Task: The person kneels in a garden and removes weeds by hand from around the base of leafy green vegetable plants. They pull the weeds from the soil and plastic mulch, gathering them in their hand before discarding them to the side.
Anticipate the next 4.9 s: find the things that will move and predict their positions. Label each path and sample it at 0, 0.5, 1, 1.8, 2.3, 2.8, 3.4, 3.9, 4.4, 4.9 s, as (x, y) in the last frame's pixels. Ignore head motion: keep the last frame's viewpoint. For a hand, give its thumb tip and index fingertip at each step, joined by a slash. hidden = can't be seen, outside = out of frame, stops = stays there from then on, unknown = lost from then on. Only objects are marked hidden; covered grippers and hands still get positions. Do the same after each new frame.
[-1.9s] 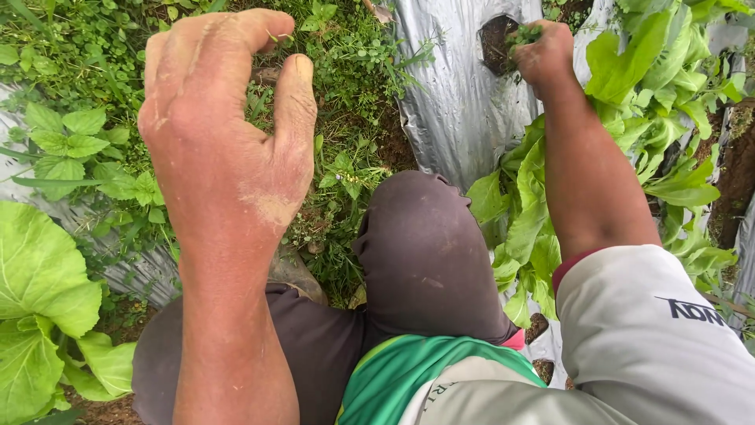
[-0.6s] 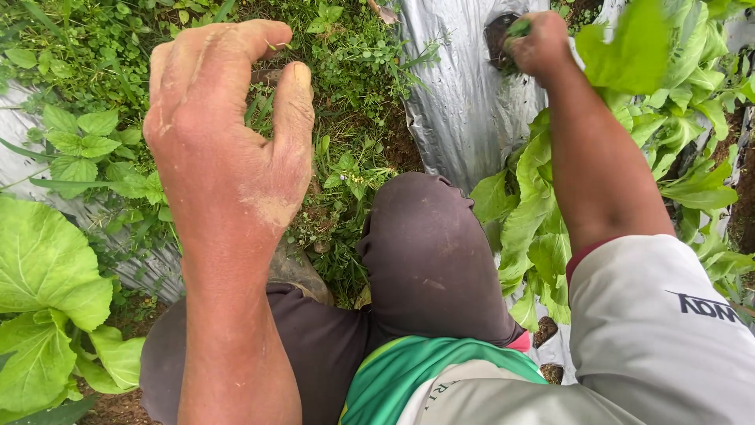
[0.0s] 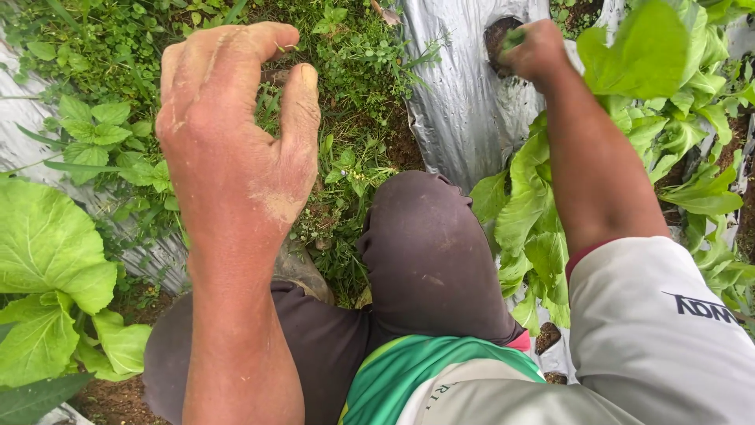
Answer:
small clump of dark green weeds: (512, 39) outside hidden hidden hidden hidden hidden hidden hidden hidden
light green broad-leaved weed: hidden hidden hidden (640, 103) (640, 103) (640, 103) (640, 103) (640, 103) (623, 99) (651, 74)
left hand: (300, 65)/(291, 38) (266, 90)/(255, 55) (258, 159)/(252, 120) (514, 199)/(517, 164) (651, 159)/(617, 120) (576, 253)/(566, 232) (626, 168)/(603, 165) (582, 105)/(609, 82) (565, 106)/(577, 88) (598, 99)/(598, 60)
right hand: (498, 58)/(506, 45) (443, 12)/(442, 18) (468, 137)/(451, 100) (622, 188)/(638, 174) (609, 187)/(630, 172) (614, 186)/(631, 169) (618, 185)/(636, 169) stops

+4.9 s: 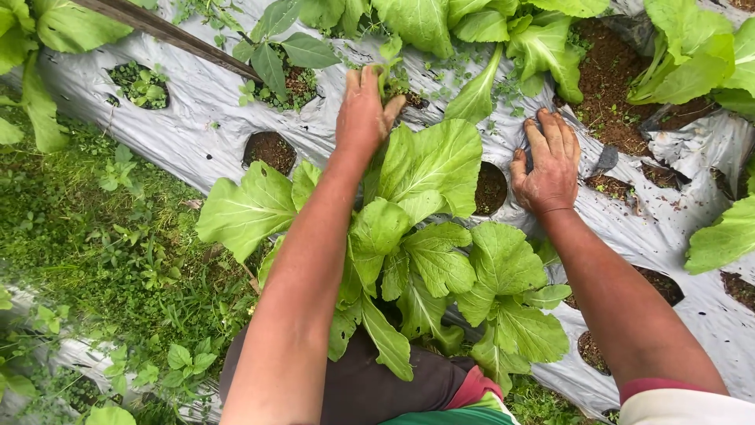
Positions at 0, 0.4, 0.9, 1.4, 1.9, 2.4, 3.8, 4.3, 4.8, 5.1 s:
light green broad-leaved weed: (392, 65) (427, 72) (411, 63) (318, 59) (139, 218) (148, 277) (135, 281) stops
left hand: (404, 100)/(374, 69) (397, 102)/(399, 91) (415, 97)/(403, 99) (314, 105)/(312, 105) (140, 248)/(138, 243) (165, 308)/(157, 301) (169, 408)/(151, 375) (173, 404)/(157, 372) stops
right hand: (519, 153)/(526, 123) (518, 155)/(526, 123) (518, 154)/(526, 123) (520, 153)/(526, 122) (525, 119)/(523, 110) (372, 113)/(373, 112) (362, 75)/(352, 74) (390, 58)/(383, 57) (363, 56)/(383, 40) (341, 56)/(345, 55)

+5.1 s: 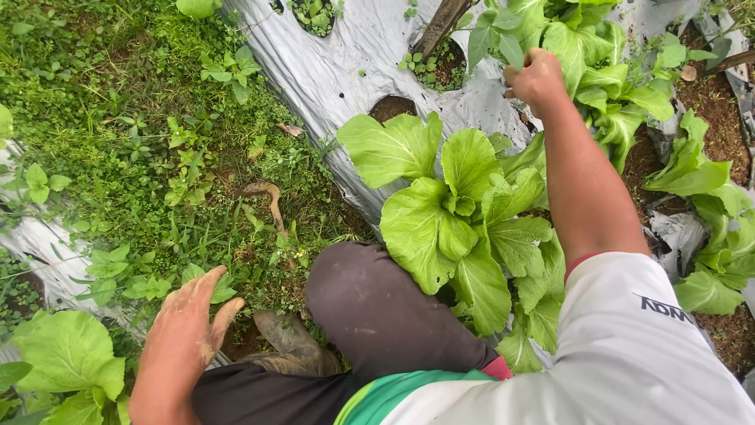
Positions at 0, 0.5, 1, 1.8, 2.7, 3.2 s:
right hand: (506, 69)/(507, 70) (476, 33)/(457, 43) (466, 56)/(464, 70) (441, 68)/(441, 55) (417, 62)/(447, 55) (440, 74)/(444, 62)

